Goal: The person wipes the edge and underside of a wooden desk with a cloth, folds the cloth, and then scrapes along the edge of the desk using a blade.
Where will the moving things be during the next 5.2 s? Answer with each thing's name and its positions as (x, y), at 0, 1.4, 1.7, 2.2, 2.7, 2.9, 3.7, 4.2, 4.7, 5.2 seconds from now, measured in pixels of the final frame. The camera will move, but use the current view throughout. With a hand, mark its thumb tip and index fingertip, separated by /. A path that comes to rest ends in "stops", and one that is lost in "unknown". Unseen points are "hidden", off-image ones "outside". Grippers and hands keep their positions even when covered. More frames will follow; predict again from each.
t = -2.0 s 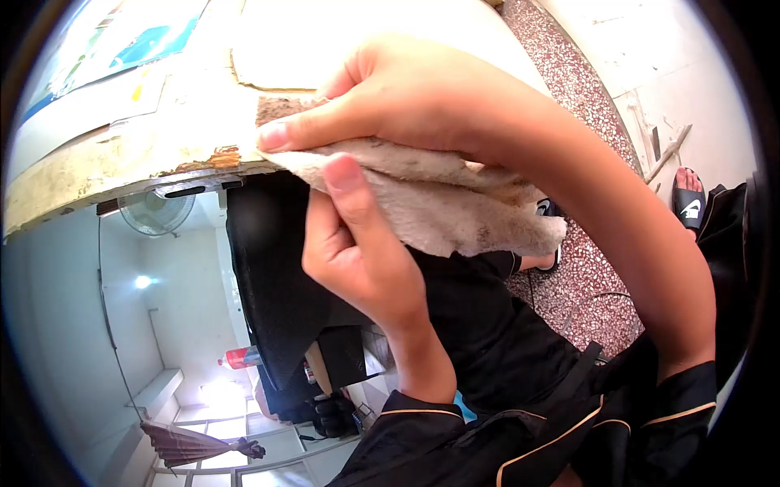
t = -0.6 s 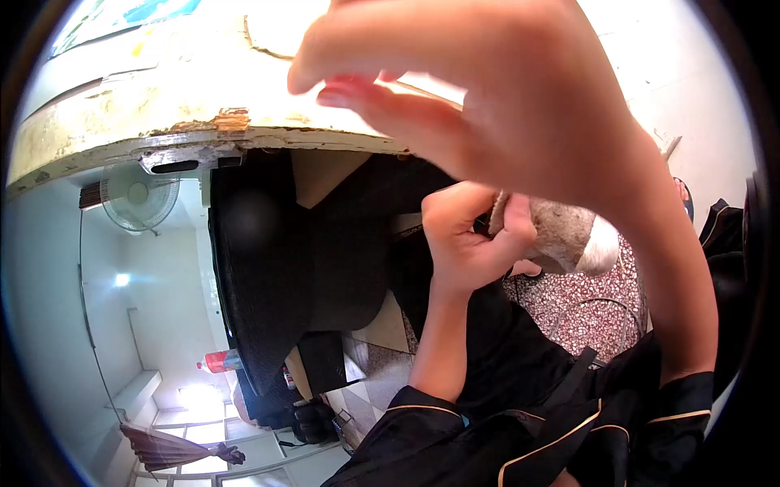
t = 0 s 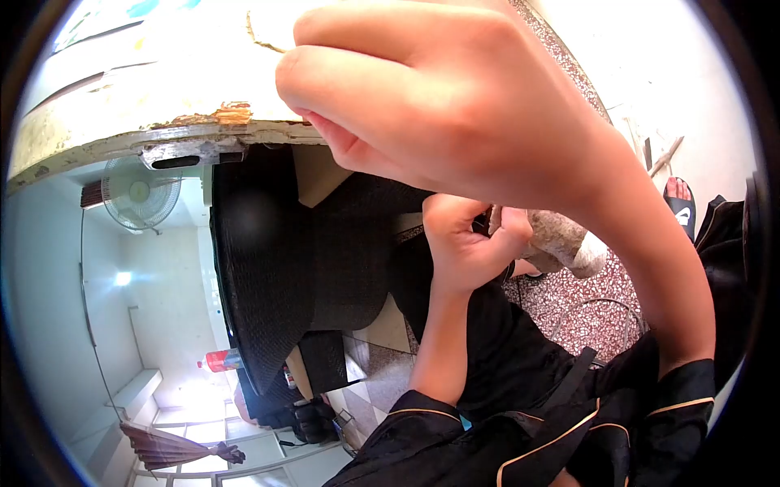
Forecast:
dirty off-white cloth: (552, 237) (540, 212) (540, 213) (546, 215) (544, 218) (541, 217) (533, 204) (549, 202) (538, 199) (457, 191)
left hand: (505, 201)/(513, 207) (502, 190)/(496, 203) (503, 189)/(498, 204) (509, 189)/(503, 204) (505, 189)/(502, 207) (503, 191)/(500, 207) (502, 194)/(496, 209) (513, 188)/(506, 205) (503, 187)/(495, 206) (370, 168)/(391, 154)
right hand: (324, 145)/(343, 87) (343, 101)/(359, 62) (339, 98)/(354, 64) (341, 82)/(352, 52) (350, 72)/(362, 48) (340, 72)/(350, 54) outside outside (565, 42)/(572, 42) (463, 8)/(471, 17)

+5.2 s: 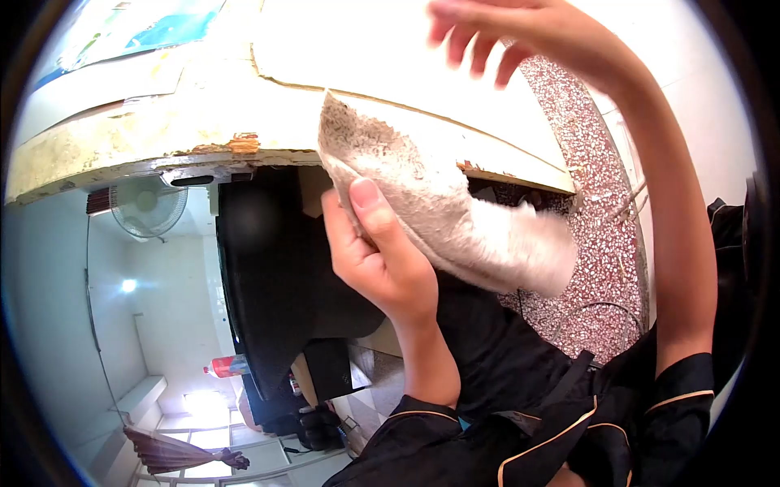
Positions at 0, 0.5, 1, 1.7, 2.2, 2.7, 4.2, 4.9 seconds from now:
dirty off-white cloth: (439, 205) (441, 213) (440, 201) (416, 229) (410, 239) (415, 243) (412, 234) (512, 230)
left hand: (361, 186)/(381, 173) (316, 155)/(364, 143) (322, 160)/(375, 152) (282, 164)/(351, 143) (270, 162)/(341, 150) (266, 165)/(340, 151) (259, 161)/(327, 149) (459, 207)/(461, 204)
right hand: (442, 36)/(454, 41) (330, 138)/(392, 162) (323, 142)/(387, 155) (273, 143)/(352, 164) (269, 136)/(324, 165) (274, 137)/(326, 161) (259, 129)/(322, 147) (491, 196)/(514, 187)

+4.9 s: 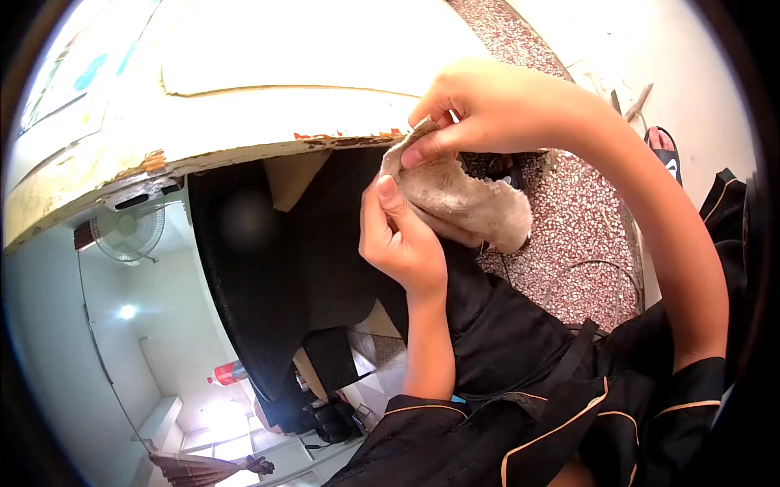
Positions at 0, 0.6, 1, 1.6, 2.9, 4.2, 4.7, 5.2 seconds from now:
dirty off-white cloth: (453, 197) (453, 174) (400, 166) (474, 163) (526, 178) (510, 182) (513, 171) (512, 174)
left hand: (386, 181)/(398, 177) (387, 164)/(400, 157) (316, 160)/(346, 153) (420, 150)/(433, 152) (489, 157)/(491, 159) (481, 154)/(485, 146) (496, 155)/(495, 154) (491, 155)/(492, 156)
right hand: (420, 163)/(450, 150) (376, 121)/(404, 130) (311, 116)/(376, 121) (387, 107)/(436, 117) (475, 136)/(487, 144) (471, 136)/(469, 139) (471, 117)/(470, 111) (470, 119)/(471, 119)

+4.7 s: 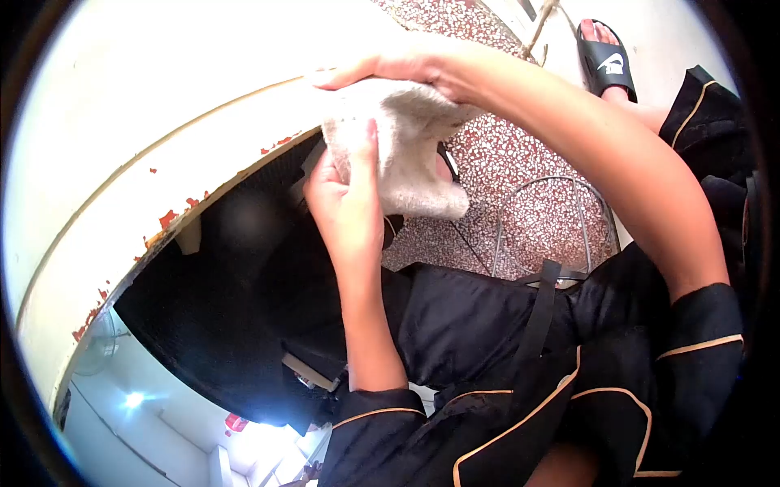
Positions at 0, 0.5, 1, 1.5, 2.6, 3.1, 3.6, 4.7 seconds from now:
dirty off-white cloth: (399, 140) (398, 145) (467, 135) (437, 114) (434, 113) (416, 113) (427, 108) (433, 93)
left hand: (364, 128)/(366, 122) (354, 132)/(361, 126) (444, 126)/(450, 141) (416, 92)/(425, 119) (394, 88)/(421, 116) (367, 104)/(390, 110) (392, 89)/(415, 112) (232, 309)/(230, 307)
right hand: (297, 95)/(307, 76) (295, 100)/(313, 87) (434, 88)/(431, 95) (389, 85)/(391, 81) (374, 79)/(393, 92) (351, 98)/(383, 100) (370, 89)/(400, 91) (372, 88)/(386, 75)

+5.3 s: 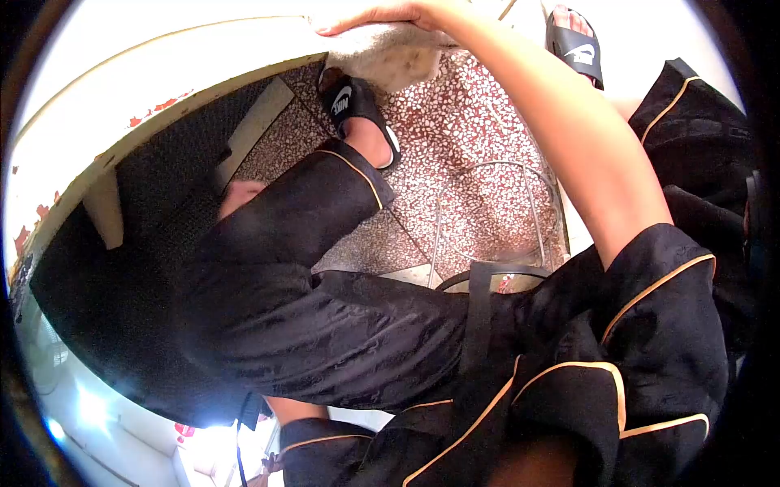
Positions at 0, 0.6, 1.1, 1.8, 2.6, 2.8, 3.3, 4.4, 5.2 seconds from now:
dirty off-white cloth: (386, 51) (384, 52) (386, 42) (351, 64) (339, 66) (366, 62) (361, 64) (416, 42) outside
left hand: (382, 104)/(367, 81) (388, 109)/(382, 82) (221, 193)/(238, 205) (312, 55)/(342, 82) (312, 61)/(329, 71) (338, 64)/(355, 80) (331, 68)/(348, 85) (397, 48)/(411, 80) outside/(519, 10)
right hand: (318, 33)/(327, 29) (321, 41)/(325, 30) (328, 41)/(345, 51) (292, 46)/(325, 58) (301, 51)/(333, 59) (319, 51)/(354, 61) (317, 53)/(346, 64) (385, 38)/(381, 48) outside

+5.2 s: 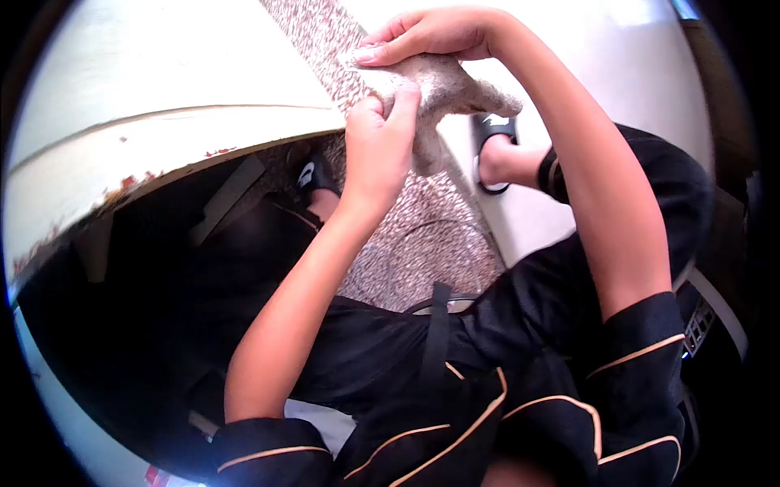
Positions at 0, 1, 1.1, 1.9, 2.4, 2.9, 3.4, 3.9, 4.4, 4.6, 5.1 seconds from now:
dirty off-white cloth: (435, 93) (481, 140) (488, 134) (484, 134) (430, 129) (361, 144) (359, 139) (347, 126) (349, 143) (355, 147) (347, 146)
left hand: (408, 86)/(419, 105) (351, 61)/(376, 45) (317, 70)/(337, 54) (423, 183)/(305, 73) (402, 83)/(421, 90) (351, 122)/(369, 133) (331, 112)/(362, 142) (307, 101)/(347, 114) (311, 116)/(350, 125) (322, 117)/(357, 139) (316, 118)/(341, 120)
right hand: (366, 69)/(364, 76) (485, 144)/(435, 57) (479, 152)/(429, 59) (471, 115)/(400, 82) (387, 43)/(366, 32) (348, 102)/(329, 108) (320, 124)/(321, 132) (301, 111)/(302, 117) (307, 121)/(309, 125) (316, 123)/(322, 128) (309, 120)/(314, 124)

